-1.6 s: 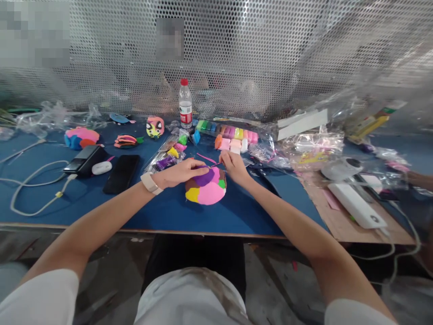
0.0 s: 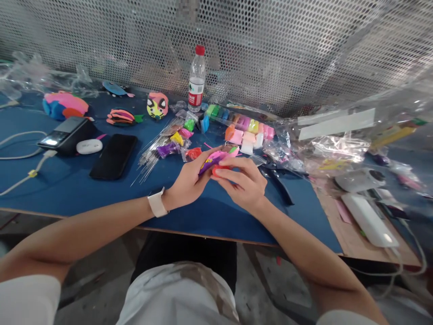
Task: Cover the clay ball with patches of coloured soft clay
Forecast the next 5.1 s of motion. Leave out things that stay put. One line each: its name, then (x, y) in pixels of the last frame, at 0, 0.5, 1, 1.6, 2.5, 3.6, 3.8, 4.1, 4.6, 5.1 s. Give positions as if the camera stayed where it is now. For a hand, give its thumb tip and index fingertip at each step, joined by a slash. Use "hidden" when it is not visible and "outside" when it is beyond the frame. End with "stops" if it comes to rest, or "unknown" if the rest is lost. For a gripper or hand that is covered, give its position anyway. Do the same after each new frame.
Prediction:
multicoloured clay ball: (217, 161) (217, 164) (220, 166) (221, 171) (221, 172) (217, 177) stops
left hand: (213, 167)/(224, 150) (214, 170)/(230, 150) (214, 175)/(232, 152) (218, 175)/(227, 160) (219, 172)/(228, 167) (219, 159)/(220, 170) (226, 164)/(222, 172) (228, 172)/(222, 169) (231, 174)/(222, 163) (228, 165)/(221, 164)
right hand: (215, 176)/(215, 172) (217, 175)/(215, 171) (218, 174)/(215, 172) (217, 177)/(234, 150) (215, 174)/(222, 159) (226, 160)/(223, 162) (230, 157)/(225, 163) (221, 163)/(225, 165) (230, 159)/(222, 166) (227, 162)/(220, 160)

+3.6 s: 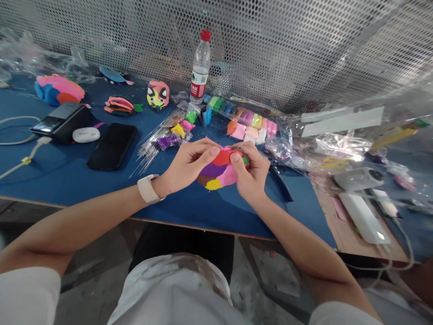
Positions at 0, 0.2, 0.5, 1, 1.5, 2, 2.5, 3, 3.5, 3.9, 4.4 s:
red clay piece: (223, 158) (226, 159) (225, 158) (223, 157) (222, 158) (218, 156) (217, 156) (214, 157) (215, 158) (219, 157) (222, 149)
left hand: (224, 151)/(223, 163) (231, 157)/(225, 165) (232, 166)/(225, 162) (235, 168)/(226, 157) (233, 158)/(225, 158) (233, 153)/(228, 151) (228, 153)/(230, 152) (226, 157)/(229, 155) (227, 160)/(231, 154) (226, 156)/(227, 151) (228, 155)/(219, 154)
right hand: (230, 153)/(227, 156) (235, 150)/(229, 157) (225, 156)/(228, 159) (235, 152)/(226, 159) (231, 155)/(224, 153) (229, 154)/(227, 150) (225, 156)/(233, 152) (224, 159)/(227, 153) (226, 160)/(227, 156) (224, 159)/(232, 152) (217, 158)/(224, 149)

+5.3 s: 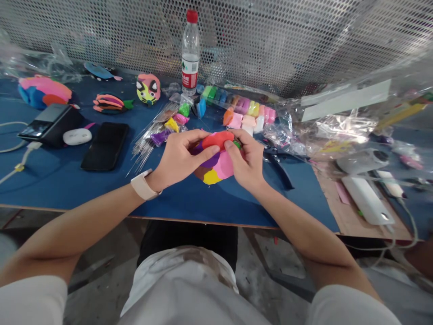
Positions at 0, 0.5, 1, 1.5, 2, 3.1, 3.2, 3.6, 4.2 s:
multicoloured clay ball: (216, 158) (216, 159) (216, 159) (215, 157) (213, 151) (214, 149) (213, 152) (210, 153) (210, 157)
red clay piece: (217, 140) (216, 142) (215, 141) (213, 140) (210, 131) (207, 128) (205, 131) (204, 133) (204, 136)
left hand: (223, 149)/(217, 143) (227, 151)/(220, 142) (226, 148)/(217, 146) (223, 144)/(213, 144) (218, 137)/(211, 136) (220, 135)/(209, 135) (218, 137)/(211, 135) (221, 141)/(209, 140) (222, 139)/(209, 144)
right hand: (224, 140)/(219, 138) (227, 140)/(220, 139) (229, 137)/(219, 139) (225, 139)/(218, 139) (217, 146)/(219, 139) (214, 137)/(219, 137) (211, 142)/(220, 140) (205, 151)/(217, 143) (204, 146)/(221, 151)

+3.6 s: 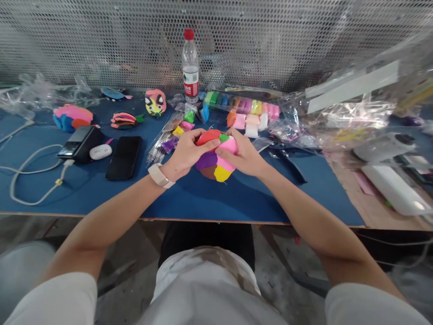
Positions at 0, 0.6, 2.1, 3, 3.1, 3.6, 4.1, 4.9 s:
red clay piece: (209, 137) (210, 140) (211, 142) (209, 146) (209, 147) (208, 153) stops
left hand: (226, 143)/(215, 143) (226, 141)/(215, 147) (229, 142)/(224, 142) (223, 141)/(220, 133) (223, 143)/(219, 133) (222, 136)/(217, 137) (224, 136)/(218, 141) (227, 142)/(221, 133)
right hand: (212, 153)/(223, 144) (210, 149)/(227, 152) (231, 140)/(235, 157) (224, 140)/(223, 133) (226, 139)/(222, 133) (220, 144)/(221, 134) (219, 145)/(221, 137) (225, 140)/(225, 139)

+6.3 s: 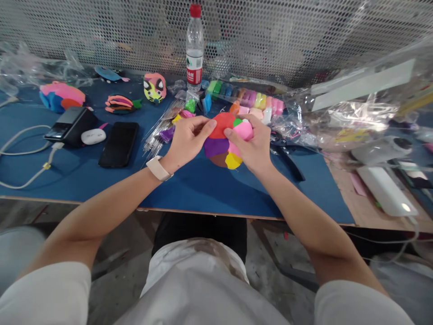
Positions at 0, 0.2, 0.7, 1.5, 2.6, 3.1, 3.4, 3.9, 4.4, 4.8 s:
multicoloured clay ball: (228, 140) (230, 137) (229, 135) (226, 136) (199, 166) (198, 168) (200, 165) (220, 133) (218, 136) (218, 138)
red clay piece: (223, 125) (223, 121) (223, 119) (222, 121) hidden hidden hidden (217, 115) (213, 119) (210, 121)
left hand: (225, 123)/(215, 133) (228, 133)/(216, 139) (229, 135)/(215, 144) (232, 148)/(221, 143) unknown
right hand: (222, 134)/(230, 119) (226, 130)/(234, 117) (232, 123)/(231, 119) (228, 125)/(232, 123) (186, 188)/(185, 142) (180, 189)/(178, 144) (184, 189)/(193, 137) (238, 119)/(231, 135) (235, 121)/(228, 134) (224, 125)/(222, 136)

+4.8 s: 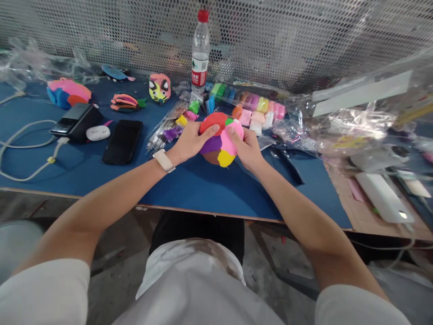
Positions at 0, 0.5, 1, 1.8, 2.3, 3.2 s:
multicoloured clay ball: (221, 139) (218, 126) (216, 120) (221, 126) stops
red clay piece: (214, 122) (207, 113) (203, 107) hidden hidden hidden
left hand: (224, 126)/(204, 139) (215, 113)/(202, 131) (211, 110)/(206, 121) (201, 104)/(193, 127) (219, 122)/(212, 122) (223, 126)/(217, 122)
right hand: (228, 127)/(225, 137) (222, 134)/(222, 132) (219, 141)/(219, 133) (234, 127)/(235, 120) (249, 115)/(246, 109) (234, 122)/(231, 123)

